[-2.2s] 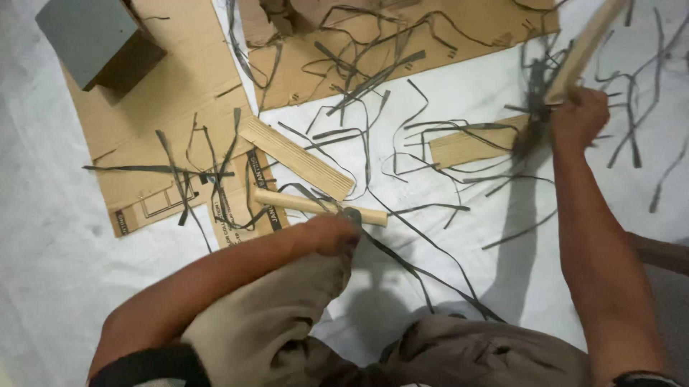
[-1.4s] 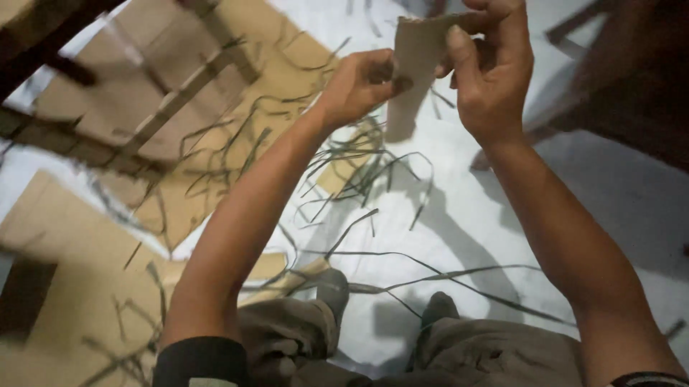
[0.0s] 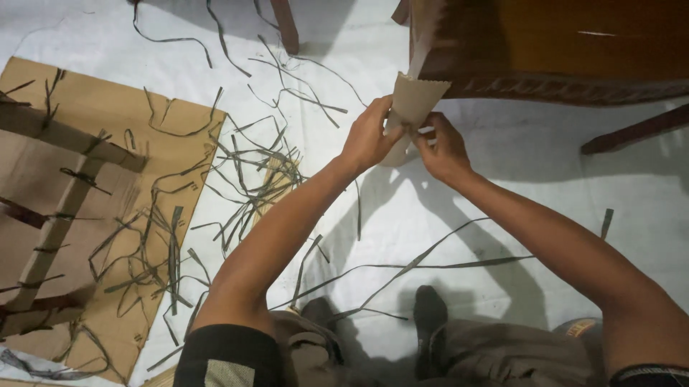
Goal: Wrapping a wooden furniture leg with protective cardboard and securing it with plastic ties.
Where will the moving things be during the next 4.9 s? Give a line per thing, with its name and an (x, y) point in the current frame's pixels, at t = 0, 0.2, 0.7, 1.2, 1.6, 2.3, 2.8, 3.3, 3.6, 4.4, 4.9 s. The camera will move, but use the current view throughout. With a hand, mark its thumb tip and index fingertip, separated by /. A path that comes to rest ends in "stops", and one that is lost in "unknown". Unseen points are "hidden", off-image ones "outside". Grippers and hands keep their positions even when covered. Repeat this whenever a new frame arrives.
brown cardboard strip: (409, 114) (410, 116) (414, 119) (401, 122) (401, 122) (401, 122) (415, 107) (410, 102) (412, 101) (402, 108) (404, 96)
dark plastic tie: (358, 204) (358, 204) (358, 204) (358, 204) (336, 204) (381, 172) (467, 107) (421, 177) (426, 159) (378, 93) (388, 105)
left hand: (399, 128)/(397, 99) (401, 135)/(394, 101) (400, 145)/(387, 104) (335, 169)/(332, 147) (304, 189)/(302, 172) (367, 165)/(364, 175) (433, 129)/(397, 72) (427, 114)/(408, 94) (418, 117)/(407, 93) (379, 96)/(383, 93) (381, 102)/(385, 103)
right hand: (417, 134)/(422, 124) (408, 142)/(416, 127) (409, 149)/(417, 136) (385, 206)/(381, 198) (351, 218)/(349, 217) (404, 178)/(402, 180) (475, 119)/(472, 116) (408, 127)/(415, 115) (381, 117)/(407, 102) (390, 110)/(411, 104) (390, 110)/(408, 92)

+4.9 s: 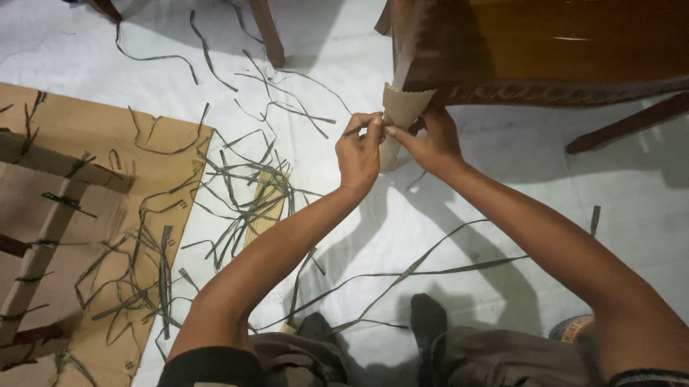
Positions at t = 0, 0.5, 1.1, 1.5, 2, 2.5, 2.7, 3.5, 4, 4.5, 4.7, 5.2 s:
dark plastic tie: (385, 125) (401, 121) (400, 127) (396, 137) (390, 134) (391, 125) (390, 121) (394, 128) stops
left hand: (377, 119)/(381, 119) (391, 124)/(391, 128) (399, 128)/(398, 127) (397, 137)/(396, 134) (390, 144)/(392, 135) (383, 137)/(388, 126) (375, 128)/(383, 121) (381, 111)/(390, 93) (375, 116)/(400, 89) (404, 134)/(397, 137) (400, 130)/(395, 137) (393, 133)/(391, 135)
right hand: (386, 127)/(403, 108) (409, 120)/(420, 122) (400, 143)/(399, 137) (392, 161)/(389, 160) (386, 122)/(391, 132) (396, 122)/(395, 130) (401, 129)/(401, 129) (400, 140)/(413, 126) (409, 139)/(417, 117) (402, 135)/(409, 125) stops

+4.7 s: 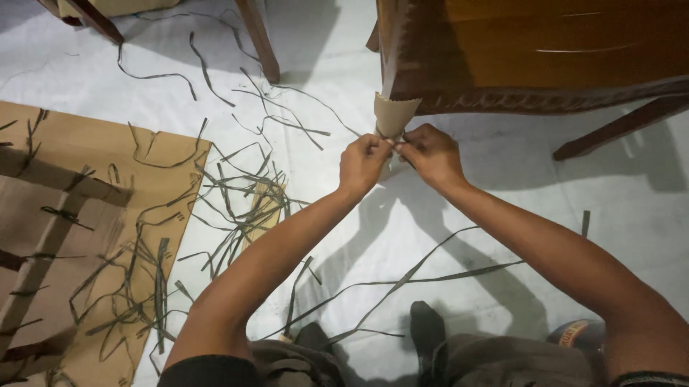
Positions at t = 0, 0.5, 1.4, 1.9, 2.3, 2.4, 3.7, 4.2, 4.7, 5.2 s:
dark plastic tie: (391, 139) (387, 140) (387, 146) (397, 131) (392, 133) (390, 133) (388, 147) (390, 153) (384, 146) (380, 146)
left hand: (392, 144)/(388, 151) (386, 147)/(384, 149) (384, 149)/(385, 151) (397, 148)/(396, 149) (380, 134)/(381, 133) (375, 131)/(377, 130) (385, 141)/(387, 143) (391, 151)/(390, 155) (388, 164)/(388, 162) (378, 170)/(381, 160)
right hand: (399, 150)/(402, 141) (394, 152)/(400, 144) (431, 106)/(429, 113) (417, 145)/(415, 145) (421, 149)/(418, 149) (423, 150)/(419, 150) (390, 172)/(391, 165) (392, 176)/(393, 180) (383, 150)/(386, 149) (379, 155)/(379, 151)

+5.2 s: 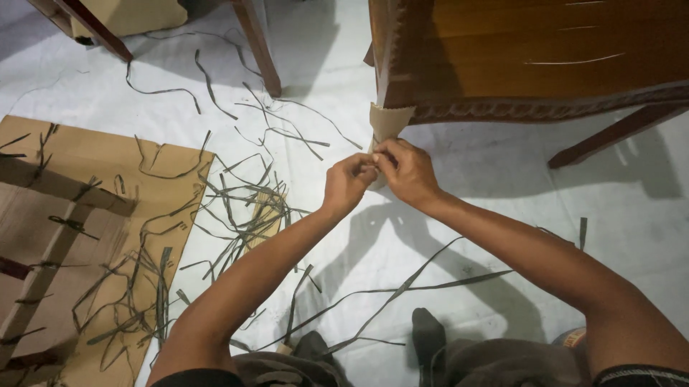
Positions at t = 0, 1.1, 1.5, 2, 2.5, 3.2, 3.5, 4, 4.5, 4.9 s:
dark plastic tie: (376, 151) (382, 148) (383, 143) (382, 142) (384, 146) (388, 141) (387, 140) (384, 143) (381, 141) (387, 141)
left hand: (374, 174)/(377, 164) (381, 149)/(382, 153) (379, 148)/(381, 150) (378, 156)/(380, 146) (378, 159)/(377, 155) (367, 140)/(364, 138) (365, 141)/(362, 138) (378, 162)/(375, 159) (362, 138)/(376, 140) (377, 141)/(378, 142)
right hand: (375, 159)/(375, 155) (386, 159)/(384, 158) (387, 154)/(387, 149) (390, 156)/(384, 152) (393, 162)/(392, 153) (411, 147)/(412, 145) (409, 146)/(411, 145) (393, 154)/(390, 143) stops

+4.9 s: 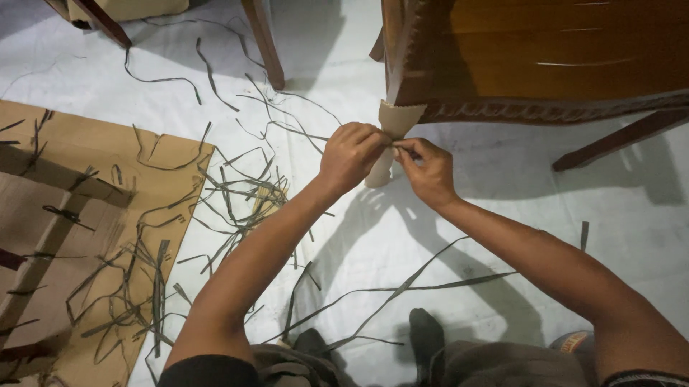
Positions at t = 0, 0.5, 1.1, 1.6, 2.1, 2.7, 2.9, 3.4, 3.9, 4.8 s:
left hand: (384, 141)/(385, 141) (387, 146)/(385, 143) (387, 143)/(385, 141) (382, 152)/(385, 147) (383, 148)/(381, 146) (379, 140)/(380, 139) (379, 143)/(380, 140) (362, 162)/(366, 155) (272, 220)/(277, 214) (190, 357)/(189, 356)
right hand: (397, 151)/(394, 145) (393, 150)/(395, 146) (395, 154)/(394, 149) (394, 155)/(393, 149) (392, 156)/(395, 151) (397, 162)/(399, 158) (397, 163)/(398, 159) (381, 192)/(381, 187) (343, 241)/(339, 236) (266, 287)/(252, 284)

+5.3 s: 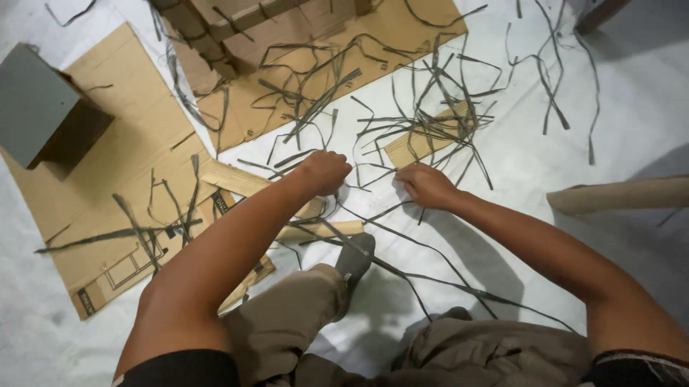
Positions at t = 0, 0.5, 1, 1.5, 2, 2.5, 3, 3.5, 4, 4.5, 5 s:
dark plastic tie: (388, 172) (374, 170) (375, 160) (467, 166) (627, 213) (665, 261) outside (673, 231) (674, 230) (663, 215) (644, 174)
left hand: (338, 181)/(337, 174) (344, 186)/(346, 181) (363, 170)/(374, 148) (460, 156)/(450, 156) (596, 175)/(586, 175) outside (663, 185)/(662, 183) (676, 201)/(676, 197) (671, 203)/(669, 200) (659, 206)/(662, 203) (644, 204)/(641, 203)
right hand: (406, 185)/(399, 180) (392, 189)/(380, 178) (388, 174)/(378, 167) (470, 175)/(470, 171) (655, 256)/(650, 254) outside outside (667, 257)/(671, 256) (664, 246)/(665, 243) (664, 225)/(657, 232) (659, 176)/(650, 181)

